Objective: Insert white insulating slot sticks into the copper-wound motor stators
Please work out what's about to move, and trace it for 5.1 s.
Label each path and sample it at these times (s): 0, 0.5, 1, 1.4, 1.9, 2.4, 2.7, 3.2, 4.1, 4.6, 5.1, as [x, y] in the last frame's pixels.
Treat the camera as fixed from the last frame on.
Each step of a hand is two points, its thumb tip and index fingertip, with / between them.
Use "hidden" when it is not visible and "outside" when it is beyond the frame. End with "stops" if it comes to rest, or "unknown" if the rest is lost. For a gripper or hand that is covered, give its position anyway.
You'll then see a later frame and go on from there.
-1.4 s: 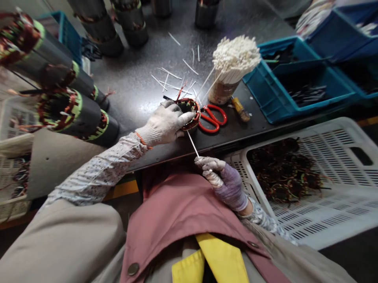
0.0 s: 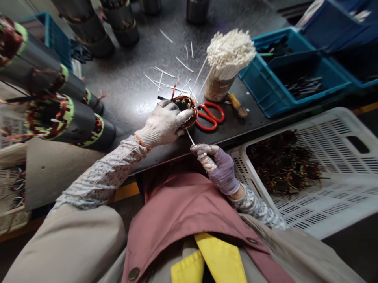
copper-wound motor stator: [184, 113] [182, 112] [180, 111] [178, 112] [186, 109] [187, 110] [183, 110] [181, 109] [165, 122] [165, 125] [163, 125]
red-handled scissors: [207, 116] [207, 116] [207, 116] [207, 116] [207, 116] [207, 116] [207, 116] [207, 116] [207, 116] [216, 129] [200, 146]
white insulating stick: [190, 138] [188, 129] [189, 130] [189, 132] [185, 131] [193, 132] [190, 131] [190, 126] [156, 152] [180, 143] [176, 137]
left hand: [184, 130]/[193, 112] [182, 124]/[185, 103] [184, 126]/[191, 126] [186, 125]/[192, 125] [184, 124]/[193, 122] [186, 126]/[192, 126] [184, 126]/[191, 125] [186, 126]/[191, 124] [162, 138]/[173, 135] [160, 144]/[158, 133] [161, 142]/[161, 133]
right hand: [201, 155]/[198, 151] [189, 139]/[187, 136] [187, 131]/[188, 134] [187, 130]/[188, 133] [180, 130]/[183, 130] [187, 134]/[187, 135] [187, 134]/[188, 137] [185, 128]/[189, 131] [213, 110]/[210, 111] [216, 133]/[213, 120] [195, 145]/[189, 132]

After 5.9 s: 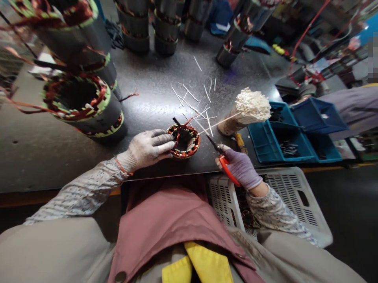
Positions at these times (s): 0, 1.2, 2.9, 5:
copper-wound motor stator: [183, 141] [180, 140] hidden [186, 117]
copper-wound motor stator: [81, 104] [94, 102] [148, 127] [148, 127]
copper-wound motor stator: [59, 20] [59, 20] [163, 89] [163, 93]
copper-wound motor stator: [94, 64] [94, 64] [116, 43] [130, 81]
red-handled scissors: [224, 160] [220, 143] stops
left hand: [172, 154]/[174, 146] [109, 123]/[92, 84] [127, 58]/[124, 29] [128, 154]/[143, 168]
right hand: [215, 160]/[212, 146] [177, 155]/[168, 138] [158, 107]/[156, 107] [194, 116]/[204, 119]

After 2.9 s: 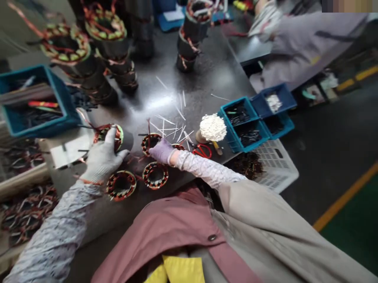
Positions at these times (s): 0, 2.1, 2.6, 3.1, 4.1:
copper-wound motor stator: [112, 139] [129, 151] stops
black marker pen: hidden [187, 149] [184, 138] [161, 137] [135, 175]
left hand: [125, 148]/[112, 126] [157, 207]/[164, 203] [145, 204]/[153, 199] [138, 206]/[148, 200] [130, 211]/[143, 204]
right hand: [154, 157]/[152, 154] [180, 151]/[186, 153] [170, 144]/[176, 145] [157, 143]/[160, 143] [128, 182]/[134, 179]

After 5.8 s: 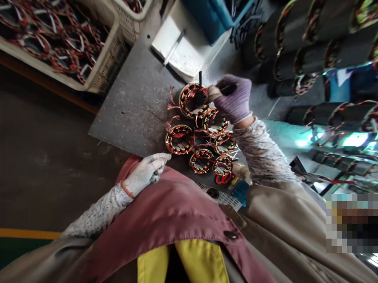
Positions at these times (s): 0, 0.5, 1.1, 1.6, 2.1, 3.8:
black marker pen: [226, 90] [228, 92] [232, 96] [209, 95] [258, 189] [287, 196]
left hand: [168, 161]/[170, 158] [171, 163]/[173, 160] [193, 181]/[194, 175] [175, 164]/[178, 160] [210, 188]/[217, 163] [206, 173]/[207, 162]

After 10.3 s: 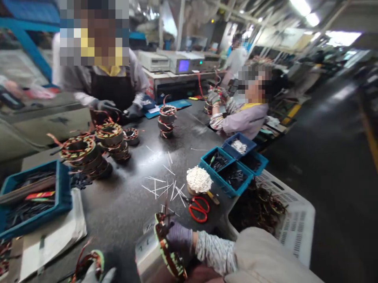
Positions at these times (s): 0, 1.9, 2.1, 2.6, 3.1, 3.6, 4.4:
copper-wound motor stator: [162, 252] [264, 208] [259, 208] [257, 206] hidden hidden hidden
right hand: [145, 239]/[149, 232] [266, 214]/[267, 210] [261, 203]/[264, 207] [260, 205]/[263, 209] [280, 228]/[272, 231] [216, 218]/[211, 215] [204, 214]/[197, 210]

